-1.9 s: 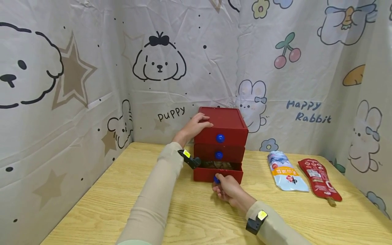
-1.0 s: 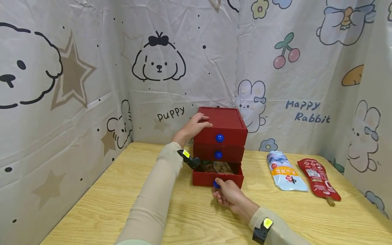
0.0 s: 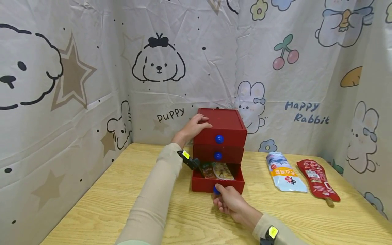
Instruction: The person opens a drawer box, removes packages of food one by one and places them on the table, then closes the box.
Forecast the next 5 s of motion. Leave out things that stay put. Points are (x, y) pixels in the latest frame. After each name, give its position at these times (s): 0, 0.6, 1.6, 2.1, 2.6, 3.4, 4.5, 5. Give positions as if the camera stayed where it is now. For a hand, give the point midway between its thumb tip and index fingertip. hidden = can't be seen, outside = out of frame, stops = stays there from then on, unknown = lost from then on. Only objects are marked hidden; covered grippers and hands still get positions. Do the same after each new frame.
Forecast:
red drawer with blue knob: (217, 180) (218, 185) (219, 190) stops
green food packet: (217, 171) (217, 171) (217, 171) (217, 171) (217, 171) (215, 178) (217, 179) (219, 179)
right hand: (213, 188) (214, 194) (214, 200) (217, 205) (217, 180) (204, 176) stops

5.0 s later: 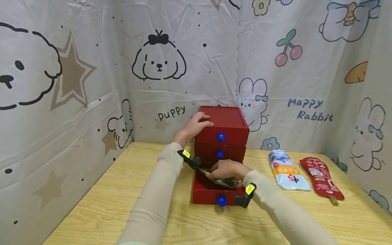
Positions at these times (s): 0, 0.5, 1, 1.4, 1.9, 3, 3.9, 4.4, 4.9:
green food packet: (220, 180) (224, 178) (230, 176) (238, 175) (251, 174) (275, 178) (302, 197) (306, 206) (311, 215)
right hand: (208, 175) (210, 176) (214, 172) (223, 172) (235, 169) (254, 170) (280, 186) unknown

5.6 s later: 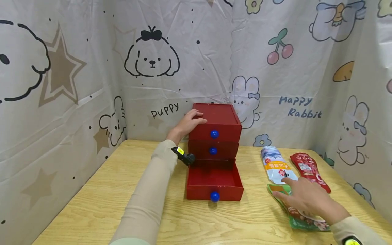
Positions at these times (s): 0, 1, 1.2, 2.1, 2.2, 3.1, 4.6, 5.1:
red drawer with blue knob: (214, 184) (214, 184) (214, 184) (214, 184) (214, 184) (214, 183) (212, 177) (211, 176)
right hand: (274, 185) (252, 182) (244, 181) (208, 192) (208, 196) (205, 200) (205, 187) (204, 185)

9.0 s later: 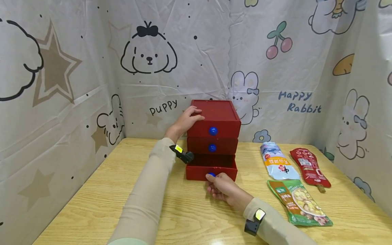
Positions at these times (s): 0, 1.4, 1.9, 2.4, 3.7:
red drawer with blue knob: (211, 169) (211, 166) (211, 166) (211, 164) (211, 159)
right hand: (205, 179) (206, 175) (205, 173) (205, 171) (206, 165)

